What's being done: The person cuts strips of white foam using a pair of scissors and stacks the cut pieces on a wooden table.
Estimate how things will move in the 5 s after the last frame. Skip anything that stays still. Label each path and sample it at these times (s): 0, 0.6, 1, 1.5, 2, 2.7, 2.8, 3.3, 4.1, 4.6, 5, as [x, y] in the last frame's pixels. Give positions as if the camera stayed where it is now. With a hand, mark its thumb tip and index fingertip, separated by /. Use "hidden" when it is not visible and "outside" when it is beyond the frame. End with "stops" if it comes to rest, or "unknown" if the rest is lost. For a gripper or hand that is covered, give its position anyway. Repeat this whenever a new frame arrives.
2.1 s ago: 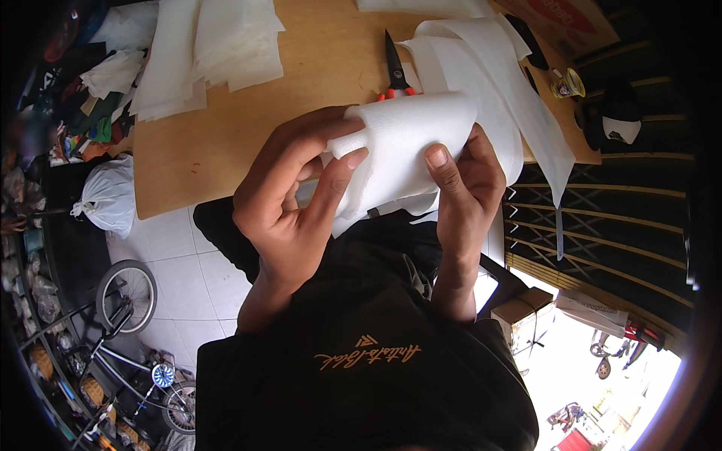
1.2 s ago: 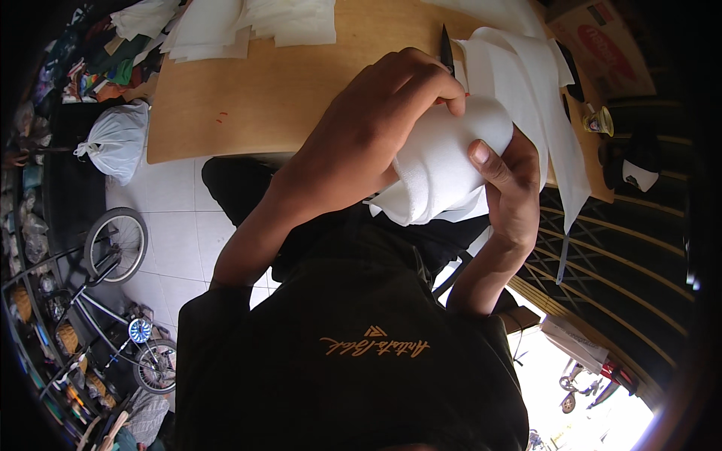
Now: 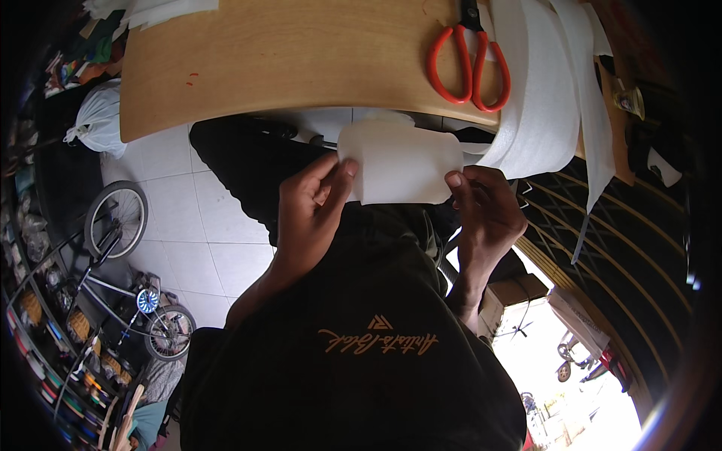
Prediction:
long white foam strip: [399, 163] [390, 163] [407, 154] [432, 177] [375, 179] [325, 176] [322, 177] [280, 172] [182, 94] [382, 108] [390, 102]
left hand: [354, 166]/[361, 167] [382, 179]/[376, 176] [386, 173]/[387, 168] [412, 236]/[422, 202] [322, 146]/[281, 111] [282, 135]/[283, 123] [299, 145]/[294, 130] [225, 151]/[265, 128] [126, 133]/[114, 114] [350, 129]/[350, 107] [368, 133]/[362, 115]
right hand: [447, 176]/[460, 171] [424, 177]/[447, 163] [419, 162]/[432, 143] [451, 214]/[460, 174] [427, 264]/[416, 243] [380, 271]/[379, 256] [376, 268]/[372, 252] [374, 263]/[366, 248] [379, 136]/[378, 120] [448, 118]/[499, 73] [416, 120]/[429, 80]

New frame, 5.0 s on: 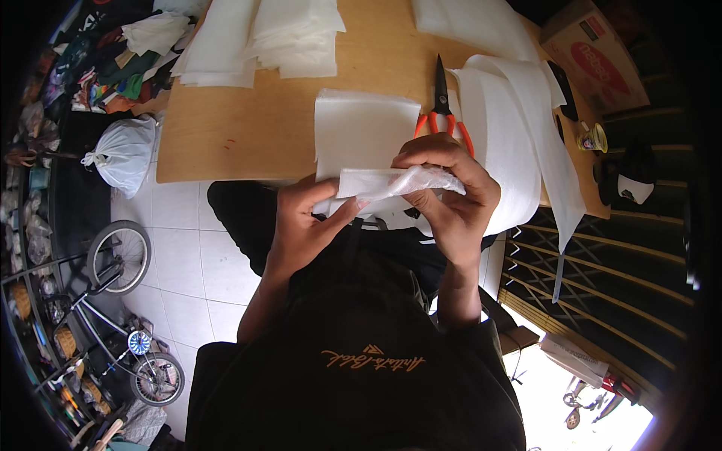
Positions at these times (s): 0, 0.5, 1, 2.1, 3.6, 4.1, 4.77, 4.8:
long white foam strip: [378, 178] [382, 177] [372, 184] [370, 181] [359, 193] [362, 171] [364, 183] [360, 183]
left hand: [362, 201]/[359, 188] [354, 201]/[347, 197] [341, 208]/[336, 202] [351, 220]/[336, 217] [336, 222]/[340, 184] [336, 188]/[342, 158] [319, 211]/[320, 178] [307, 212]/[308, 173]
right hand: [393, 189]/[400, 162] [413, 121]/[420, 113] [425, 117]/[422, 100] [412, 175]/[467, 128] [373, 174]/[381, 151] [379, 167]/[381, 148] [382, 157]/[388, 138] [381, 159]/[387, 139]

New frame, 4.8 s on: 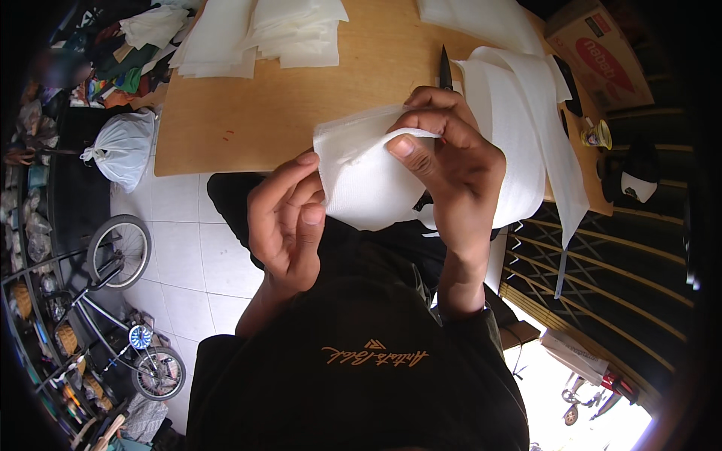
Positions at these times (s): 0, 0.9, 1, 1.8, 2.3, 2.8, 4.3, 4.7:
long white foam strip: [367, 175] [371, 170] [372, 170] [377, 181] [486, 177] [432, 183] [338, 43] [383, 70]
left hand: [311, 205]/[312, 164] [320, 170]/[303, 144] [320, 170]/[303, 144] [352, 150]/[322, 101] [349, 226]/[347, 207] [260, 203]/[257, 194] [157, 120]/[163, 106] [296, 192]/[301, 177]
right hand: [388, 150]/[394, 129] [391, 157]/[405, 130] [391, 154]/[407, 129] [391, 157]/[404, 103] [659, 146]/[660, 141] [669, 195]/[666, 197] [682, 193]/[679, 209] unknown

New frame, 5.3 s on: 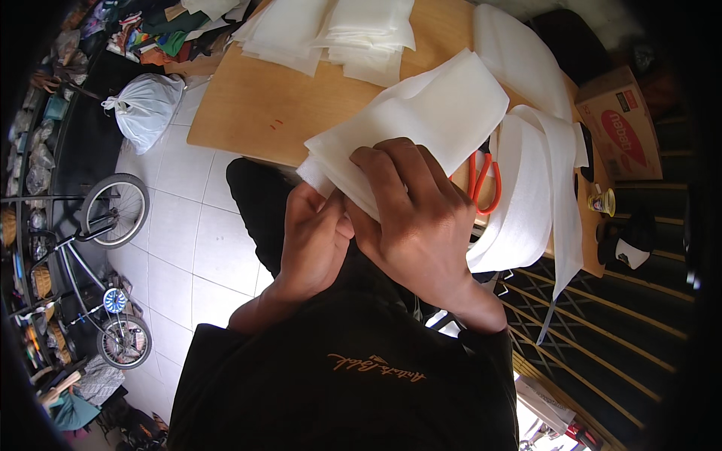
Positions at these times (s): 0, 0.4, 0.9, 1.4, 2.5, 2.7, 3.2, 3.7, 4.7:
long white foam strip: [412, 122] [420, 117] [392, 132] [368, 109] [345, 93] [341, 96] [320, 121] [280, 120] [306, 122]
left hand: [336, 189]/[354, 184] [325, 180]/[353, 165] [302, 180]/[307, 162] [246, 136]/[250, 123] [233, 100]/[233, 91] [240, 105]/[239, 97] [218, 101]/[198, 81] [376, 153]/[363, 109] [296, 31]/[264, 27]
right hand: [364, 198]/[366, 160] [360, 202]/[364, 168] [445, 143]/[446, 91] [456, 142]/[463, 113] [464, 122]/[474, 104] [463, 119]/[475, 102] [419, 137]/[430, 123] [410, 148]/[423, 125] [354, 164]/[388, 110]

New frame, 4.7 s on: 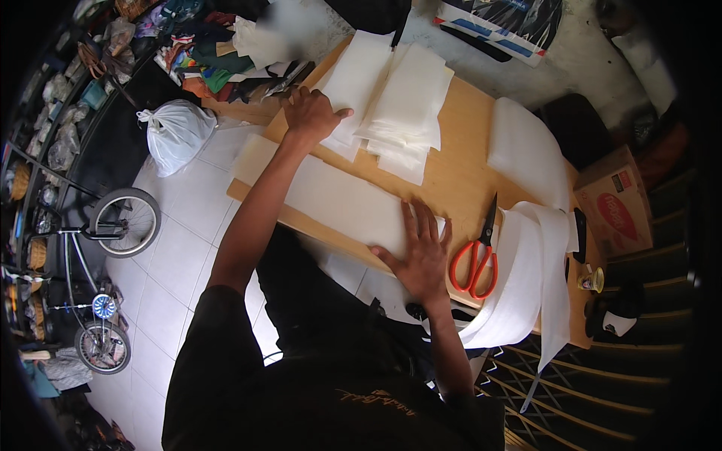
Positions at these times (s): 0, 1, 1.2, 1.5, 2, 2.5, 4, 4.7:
long white foam strip: [338, 201] [338, 201] [338, 201] [338, 201] [338, 201] [338, 201] [362, 225] [359, 206]
short white foam sheet: [354, 79] [360, 77] [352, 66] [342, 69] [382, 168] [382, 207] [388, 168] [407, 71]
left hand: [341, 111]/[313, 99] [342, 94]/[324, 85] [345, 71]/[329, 63] [333, 72]/[327, 57] [341, 193]/[345, 161] [283, 163]/[280, 144] [265, 170]/[259, 155] [286, 179]/[266, 156]
right hand: [375, 247]/[411, 204] [386, 256]/[418, 211] [385, 256]/[420, 210] [385, 255]/[423, 207] [422, 142]/[397, 130] [455, 233]/[451, 241] [494, 166]/[490, 179] [428, 33]/[439, 30]

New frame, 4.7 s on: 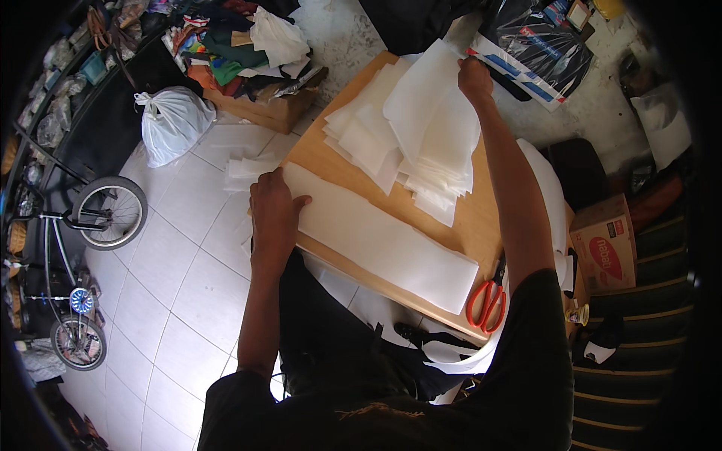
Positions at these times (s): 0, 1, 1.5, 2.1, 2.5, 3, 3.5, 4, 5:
long white foam strip: [378, 237] [396, 243] [382, 228] [376, 252] [373, 244] [372, 264] [380, 274] [391, 278] [394, 284]
red-handled scissors: [494, 286] [494, 286] [501, 283] [486, 273] [503, 312] [443, 379] [431, 383] [431, 383] [430, 374]
short white foam sheet: [426, 96] [398, 120] stops
left hand: [302, 201]/[282, 172] [374, 190]/[322, 133] [435, 230]/[422, 214] [429, 259]/[429, 240] [434, 265]/[446, 246] [432, 313]/[454, 266] [431, 321]/[461, 289] [434, 319]/[451, 321] [438, 329]/[457, 327]
right hand: [454, 62]/[464, 59] [418, 194]/[421, 180] [489, 292]/[485, 290] [471, 301]/[480, 308] [488, 346]/[487, 335] [440, 410]/[415, 387] [440, 414]/[404, 391] [440, 411]/[405, 392] [415, 390]/[411, 387]

